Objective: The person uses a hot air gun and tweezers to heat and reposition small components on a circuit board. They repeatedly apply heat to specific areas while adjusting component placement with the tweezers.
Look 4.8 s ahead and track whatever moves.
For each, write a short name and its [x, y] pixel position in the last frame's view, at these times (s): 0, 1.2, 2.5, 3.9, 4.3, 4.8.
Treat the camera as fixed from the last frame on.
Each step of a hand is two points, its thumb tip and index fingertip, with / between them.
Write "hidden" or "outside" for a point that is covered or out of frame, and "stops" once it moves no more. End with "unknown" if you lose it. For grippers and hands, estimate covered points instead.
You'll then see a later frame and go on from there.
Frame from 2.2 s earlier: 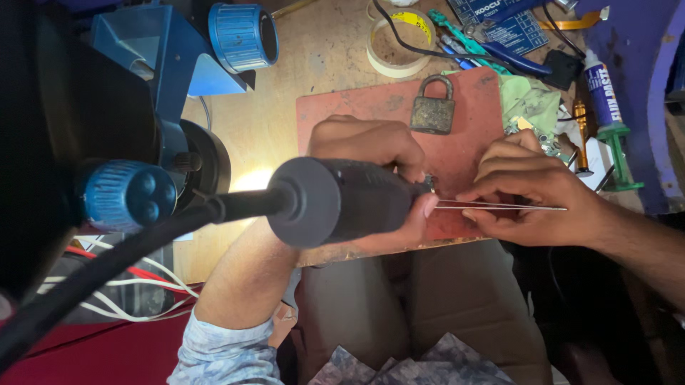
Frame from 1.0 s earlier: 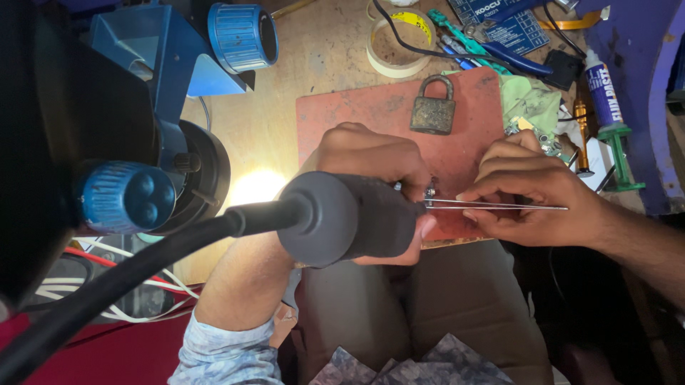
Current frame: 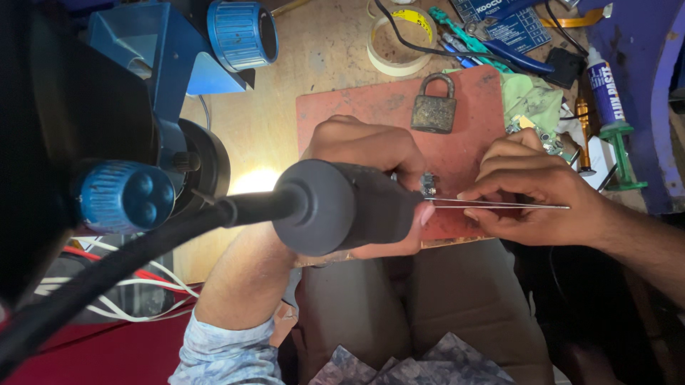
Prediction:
black hot air gun: [347, 206] [355, 220] [344, 211] [358, 223] [361, 230] [361, 233]
left hand: [427, 218]/[394, 192] [430, 219]/[409, 191] [430, 210]/[401, 189] [434, 217]/[407, 194] [443, 228]/[409, 203] [440, 226]/[415, 200]

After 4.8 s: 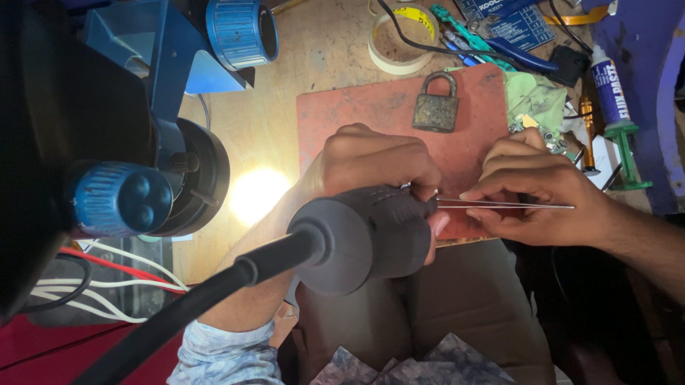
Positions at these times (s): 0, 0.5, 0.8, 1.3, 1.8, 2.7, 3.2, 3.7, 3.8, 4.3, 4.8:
black hot air gun: [363, 235] [362, 237] [362, 236] [362, 238] [353, 234] [340, 231] [335, 231] [342, 234] [340, 234] [342, 237] [344, 241]
left hand: [444, 228]/[419, 201] [432, 236]/[412, 225] [438, 235]/[413, 217] [446, 224]/[423, 198] [431, 227]/[413, 197] [433, 217]/[404, 187] [428, 215]/[401, 190] [432, 218]/[405, 192] stops
right hand: [477, 225]/[467, 203] [477, 225]/[467, 203] [475, 226]/[468, 204] [475, 225]/[467, 204] [476, 224]/[466, 202] [476, 226]/[466, 202] [491, 219]/[479, 196] [511, 214]/[493, 191] [511, 214]/[489, 189] [505, 222]/[499, 193] [501, 217]/[492, 189]

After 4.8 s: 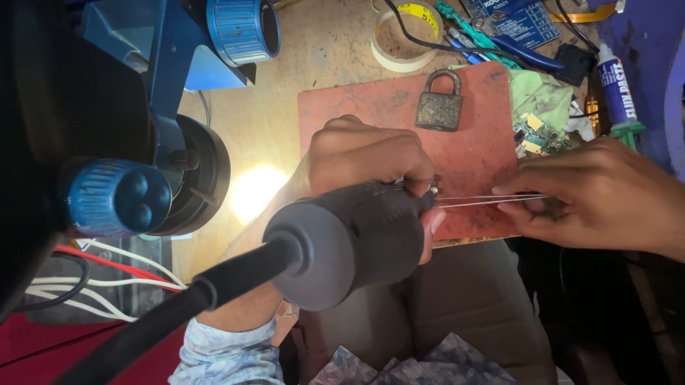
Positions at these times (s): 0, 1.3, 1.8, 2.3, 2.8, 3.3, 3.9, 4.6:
black hot air gun: [347, 240] [334, 238] stops
metal tweezers: [500, 199] [453, 201] [453, 203] [479, 200] stops
left hand: [437, 219]/[409, 193] [434, 212]/[399, 189] [432, 208]/[396, 185] [433, 207]/[395, 186] [432, 206]/[394, 185] [429, 205]/[392, 184] [429, 203]/[395, 183] [432, 206]/[399, 182]
right hand: [507, 217]/[498, 189] [513, 225]/[462, 195] [506, 224]/[467, 199] [499, 217]/[493, 191] [491, 221]/[491, 191] [488, 220]/[489, 190] [487, 219]/[489, 189] [481, 220]/[484, 189]

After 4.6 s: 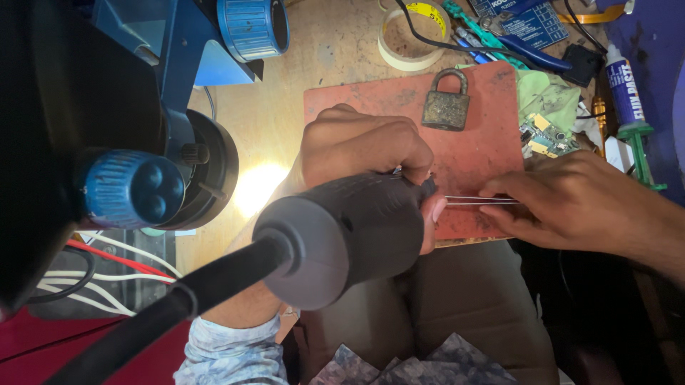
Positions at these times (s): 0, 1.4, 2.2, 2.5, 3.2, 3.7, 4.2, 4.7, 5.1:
black hot air gun: [341, 233] [340, 233] [344, 236] [340, 232] [342, 226] [331, 219] [329, 148] [332, 175] [311, 231]
left hand: [440, 205]/[409, 181] [436, 205]/[403, 184] [439, 219]/[395, 197] [427, 213]/[402, 187] [434, 210]/[407, 182] [419, 208]/[389, 188] [413, 173]/[383, 150] [415, 187]/[383, 159] [401, 213]/[329, 179]
right hand: [486, 221]/[489, 191] [491, 221]/[490, 192] [487, 221]/[488, 193] [483, 220]/[486, 193] [484, 222]/[485, 194] [493, 216]/[498, 196] [501, 213]/[496, 189] [504, 209]/[504, 194] [504, 207]/[508, 189]

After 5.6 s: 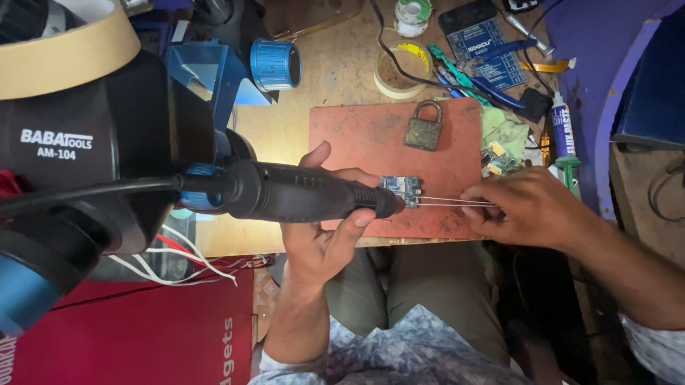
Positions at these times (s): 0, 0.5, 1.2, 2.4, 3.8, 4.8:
black hot air gun: [308, 194] [317, 192] [320, 195] [348, 193] stops
left hand: [374, 208]/[348, 177] [383, 205]/[369, 187] [385, 210]/[375, 193] [404, 204]/[384, 183] [404, 208]/[369, 167] [408, 208]/[373, 169]

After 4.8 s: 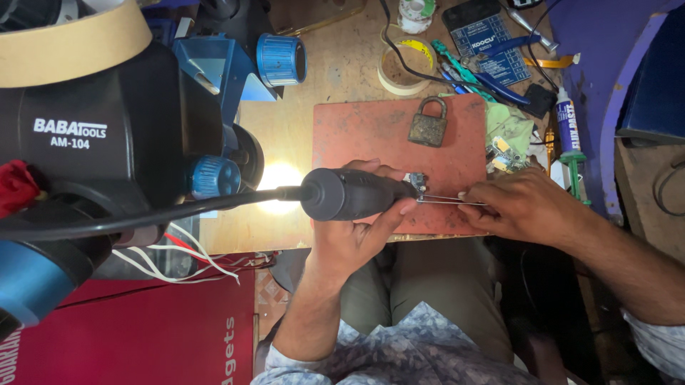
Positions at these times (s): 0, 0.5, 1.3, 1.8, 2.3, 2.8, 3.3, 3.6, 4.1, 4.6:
left hand: [408, 204]/[374, 165] [409, 203]/[389, 183] [403, 201]/[366, 162] [406, 203]/[371, 164] [407, 205]/[376, 168] [399, 204]/[368, 166] [406, 205]/[375, 165] [409, 205]/[375, 165] [408, 205]/[375, 168] [403, 207]/[374, 172]

